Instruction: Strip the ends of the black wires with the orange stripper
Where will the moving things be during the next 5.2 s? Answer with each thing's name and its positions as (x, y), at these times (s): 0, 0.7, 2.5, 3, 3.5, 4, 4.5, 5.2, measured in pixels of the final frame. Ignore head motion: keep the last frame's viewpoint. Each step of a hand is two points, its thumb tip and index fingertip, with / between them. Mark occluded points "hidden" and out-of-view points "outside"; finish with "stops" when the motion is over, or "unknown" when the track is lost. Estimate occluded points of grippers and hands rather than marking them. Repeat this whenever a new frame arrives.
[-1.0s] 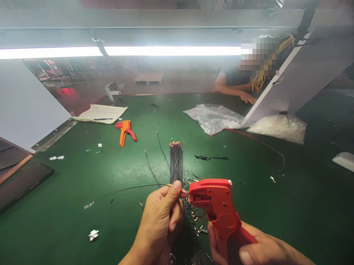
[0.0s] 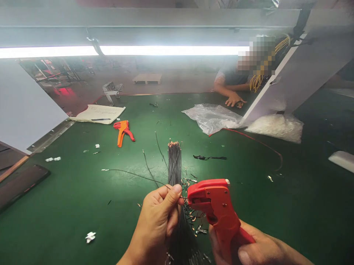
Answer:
orange and red wire stripper: (223, 217) (225, 218) hidden (218, 214) (221, 215) (220, 212) (219, 217) (227, 203)
thin black wire: (144, 177) (143, 179) (155, 182) (155, 185) (156, 186) (156, 187) (157, 186) (129, 195)
left hand: (181, 181)/(181, 205) (184, 183)/(183, 205) (180, 181)/(178, 209) (180, 182)/(179, 205) (183, 186)/(177, 211) (179, 188)/(176, 208) (179, 183)/(179, 208) (198, 200)/(191, 225)

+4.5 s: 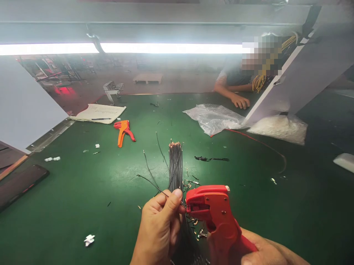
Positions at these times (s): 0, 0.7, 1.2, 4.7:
orange and red wire stripper: (223, 222) (231, 207) (232, 204) hidden
thin black wire: (158, 189) (130, 198) (145, 190) (131, 203)
left hand: (181, 186)/(181, 212) (201, 204)/(194, 230) (206, 206)/(204, 216) (178, 190)/(177, 204)
right hand: outside/(202, 252) (253, 255)/(205, 224) (256, 254)/(208, 221) unknown

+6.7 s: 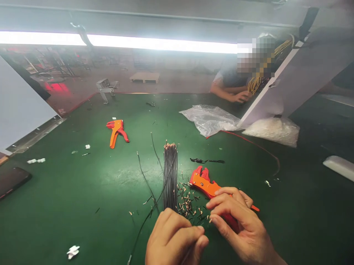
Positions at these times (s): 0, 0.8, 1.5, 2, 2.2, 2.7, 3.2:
orange and red wire stripper: (217, 194) (217, 194) (221, 196) (213, 214) (209, 218) (213, 218) (212, 215)
thin black wire: hidden (150, 230) hidden hidden hidden (184, 262) hidden
right hand: (215, 216)/(213, 217) (212, 207)/(223, 178) (254, 244)/(214, 209) outside/(202, 236) outside/(198, 237) outside (223, 253)/(216, 258)

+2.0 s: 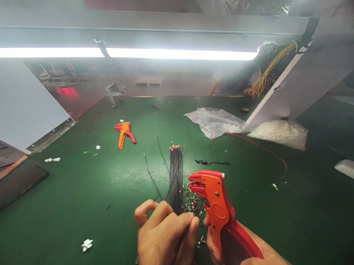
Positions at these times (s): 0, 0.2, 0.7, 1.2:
left hand: (187, 214)/(196, 223) (189, 217)/(198, 228) (196, 223)/(201, 235) (193, 219)/(201, 234)
right hand: outside/(210, 232) outside/(206, 233) outside (230, 249)/(223, 255)

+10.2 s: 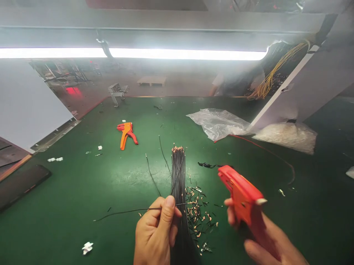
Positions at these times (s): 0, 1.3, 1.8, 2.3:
orange and red wire stripper: (247, 208) (228, 198) stops
thin black wire: (143, 210) hidden (209, 248) hidden
right hand: (237, 220)/(230, 195) (225, 224)/(221, 229) (221, 246)/(214, 242) (219, 222)/(223, 195)

